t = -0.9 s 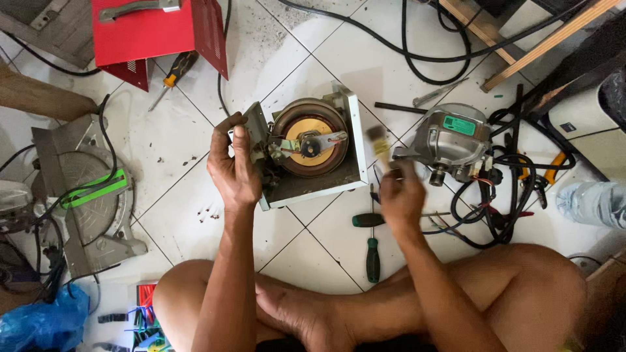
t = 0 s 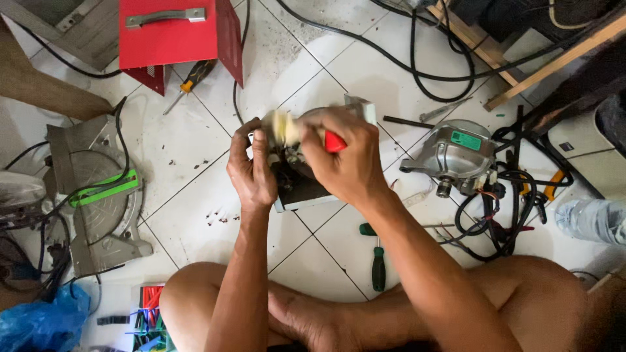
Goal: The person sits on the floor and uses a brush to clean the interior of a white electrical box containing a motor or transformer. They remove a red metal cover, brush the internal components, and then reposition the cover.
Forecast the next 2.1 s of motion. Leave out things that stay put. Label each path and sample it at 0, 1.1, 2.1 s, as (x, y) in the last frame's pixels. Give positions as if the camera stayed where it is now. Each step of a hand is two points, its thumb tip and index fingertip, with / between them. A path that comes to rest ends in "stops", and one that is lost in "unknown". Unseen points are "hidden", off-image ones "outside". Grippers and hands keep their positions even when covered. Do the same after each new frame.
paintbrush with red-tipped handle: (305, 135) (322, 153) (287, 90)
right hand: (301, 125)/(298, 126) (319, 141)/(313, 165) (276, 56)/(292, 88)

